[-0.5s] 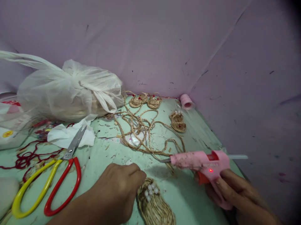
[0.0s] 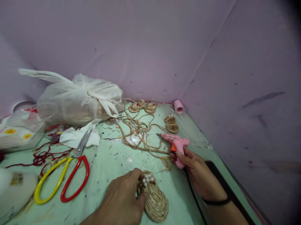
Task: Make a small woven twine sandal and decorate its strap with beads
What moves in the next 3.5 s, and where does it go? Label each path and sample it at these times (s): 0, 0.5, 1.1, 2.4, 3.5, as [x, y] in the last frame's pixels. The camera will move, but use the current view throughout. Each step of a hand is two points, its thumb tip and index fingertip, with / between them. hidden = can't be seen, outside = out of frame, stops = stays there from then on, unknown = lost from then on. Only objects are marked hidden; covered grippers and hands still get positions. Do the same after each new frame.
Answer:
woven twine sandal with white beads: [153, 197] [143, 196] [142, 192] [149, 187] [148, 187]
left hand: [140, 192]/[143, 185] [134, 194]/[141, 191] [143, 190]/[140, 196] [154, 185]/[147, 202] [153, 187]/[148, 205]
right hand: [176, 152]/[174, 151] [155, 194]/[153, 164] [148, 199]/[151, 166] [152, 184]/[154, 180] [151, 184]/[156, 177]

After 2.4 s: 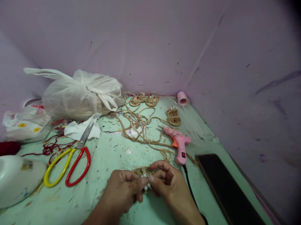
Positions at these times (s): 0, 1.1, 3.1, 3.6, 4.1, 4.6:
woven twine sandal with white beads: [145, 177] [144, 177] [132, 168] stops
pink hot glue gun: [180, 140] [180, 140] [180, 140] [173, 141] [178, 141] [186, 147]
left hand: [149, 176]/[142, 191] [148, 177]/[142, 194] [91, 159]/[92, 162] [90, 143]/[92, 146] [132, 137]/[131, 136] [109, 120]/[111, 121]
right hand: [146, 175]/[150, 171] [145, 174]/[152, 168] [217, 170]/[200, 163] [175, 159]/[175, 155] [176, 160]/[176, 174] [166, 177]/[160, 194]

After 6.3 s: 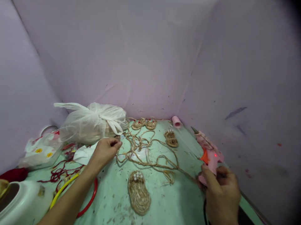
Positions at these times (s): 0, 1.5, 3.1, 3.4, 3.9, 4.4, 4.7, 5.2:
pink hot glue gun: [210, 153] [171, 148] [172, 157] stops
long loose twine strand: [146, 155] [136, 157] [136, 156] [135, 156] [125, 160] [130, 159] [131, 158] [136, 156]
left hand: [121, 143]/[120, 148] [101, 155]/[100, 149] [136, 194]/[138, 185] [137, 202]/[137, 207] [141, 216]/[145, 223] [82, 166]/[79, 162] [82, 164]/[80, 161] [110, 176]/[110, 182]
right hand: [202, 163]/[213, 169] [173, 157]/[177, 157] [135, 194]/[138, 200] [136, 202]/[137, 217] [137, 215]/outside [152, 187]/[154, 188] [158, 183]/[159, 179] [192, 161]/[193, 163]

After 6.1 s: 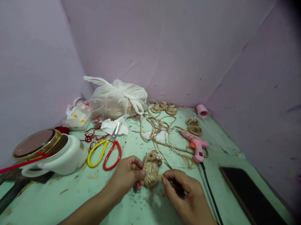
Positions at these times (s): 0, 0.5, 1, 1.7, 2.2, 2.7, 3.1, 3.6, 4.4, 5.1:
woven twine sandal with white beads: [152, 168] [153, 172] [154, 175] [158, 180] [161, 184] [162, 184] [152, 168] [162, 170] [157, 168] [159, 167]
left hand: [147, 173]/[141, 168] [147, 172]/[144, 167] [148, 174]/[147, 169] [151, 176]/[151, 173] [154, 181]/[156, 191] [156, 182]/[157, 187] [148, 163]/[145, 171] [155, 168]/[151, 177] [151, 163]/[149, 170] [154, 171]/[156, 173]
right hand: [165, 178]/[163, 183] [158, 187]/[156, 191] [189, 163]/[186, 165] [167, 164]/[168, 177] [165, 171]/[166, 184] [162, 172]/[162, 183] [176, 159]/[169, 159] [165, 165]/[163, 162] [163, 168]/[157, 167] [170, 165]/[170, 165]

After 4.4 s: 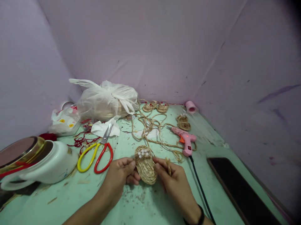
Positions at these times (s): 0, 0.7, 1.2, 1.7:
woven twine sandal with white beads: [146, 165] [149, 163] [150, 198] [150, 192]
left hand: [141, 161]/[140, 168] [144, 169]/[147, 170] [146, 174]/[147, 179] [147, 179]/[146, 175]
right hand: [153, 165]/[148, 165] [159, 161]/[160, 161] [145, 181]/[145, 181] [148, 178]/[148, 177]

